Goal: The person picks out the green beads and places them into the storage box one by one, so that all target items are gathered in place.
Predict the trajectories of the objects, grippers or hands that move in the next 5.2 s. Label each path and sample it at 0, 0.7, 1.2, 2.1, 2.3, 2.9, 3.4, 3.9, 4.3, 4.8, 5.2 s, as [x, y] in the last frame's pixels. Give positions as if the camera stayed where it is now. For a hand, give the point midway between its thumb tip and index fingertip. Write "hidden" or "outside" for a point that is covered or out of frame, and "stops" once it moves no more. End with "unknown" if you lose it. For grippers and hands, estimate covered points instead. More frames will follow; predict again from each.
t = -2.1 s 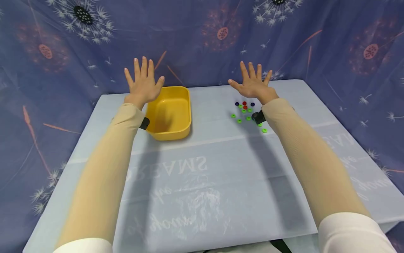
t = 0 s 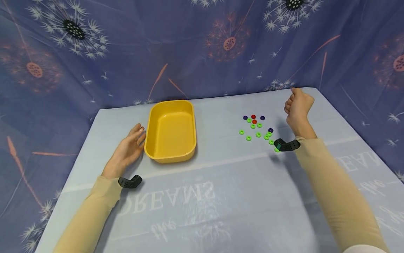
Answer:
left hand: [139, 127] [145, 129] [147, 132] [149, 134] stops
right hand: [297, 93] [296, 100] [298, 108] [294, 121] [292, 122] [285, 125] [276, 137] [277, 144] stops

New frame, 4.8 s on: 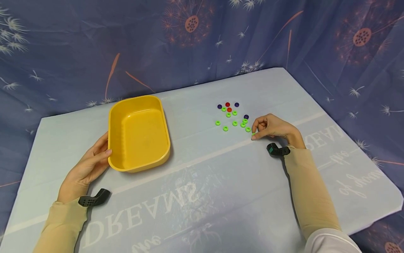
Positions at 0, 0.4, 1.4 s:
green ring bead: [254, 136] [253, 134] [254, 113]
right hand: [255, 136] [254, 133] [256, 113]

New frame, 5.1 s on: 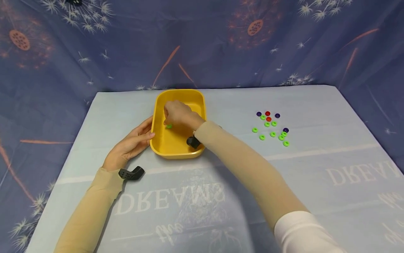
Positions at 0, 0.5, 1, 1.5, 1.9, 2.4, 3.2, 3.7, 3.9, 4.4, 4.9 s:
right hand: [165, 122] [174, 106] [211, 101] [233, 105] [250, 108] [259, 111] [268, 110] [267, 114] stops

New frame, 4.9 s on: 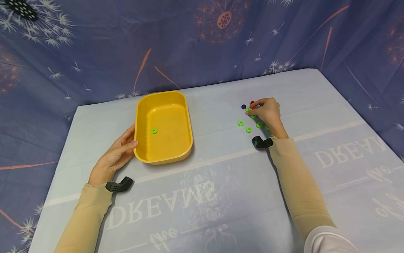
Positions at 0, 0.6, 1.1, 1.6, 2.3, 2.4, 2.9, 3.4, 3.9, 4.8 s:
green ring bead: [248, 110] [248, 109] [249, 108] [244, 100] [174, 103] [167, 105] [156, 108] [150, 108] [152, 115] hidden
right hand: [250, 110] [250, 109] [251, 108] [244, 99] [173, 104] [167, 106] [155, 109] [149, 109] [154, 115] [153, 119]

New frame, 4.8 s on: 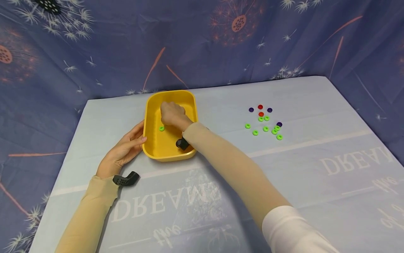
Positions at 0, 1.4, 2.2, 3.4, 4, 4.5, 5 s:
right hand: [163, 117] [199, 92] [222, 113] [263, 109] [272, 109] [274, 111] [273, 113]

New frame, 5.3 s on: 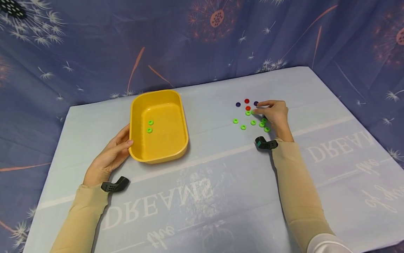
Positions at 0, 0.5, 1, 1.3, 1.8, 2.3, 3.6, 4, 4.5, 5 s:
green ring bead: [254, 113] [253, 113] [253, 112] [253, 112] [253, 112] [254, 109] [183, 90] [156, 94] [146, 103] [143, 110]
right hand: [257, 107] [257, 108] [257, 109] [257, 109] [257, 110] [257, 108] [184, 89] [157, 95] [149, 100] [145, 106]

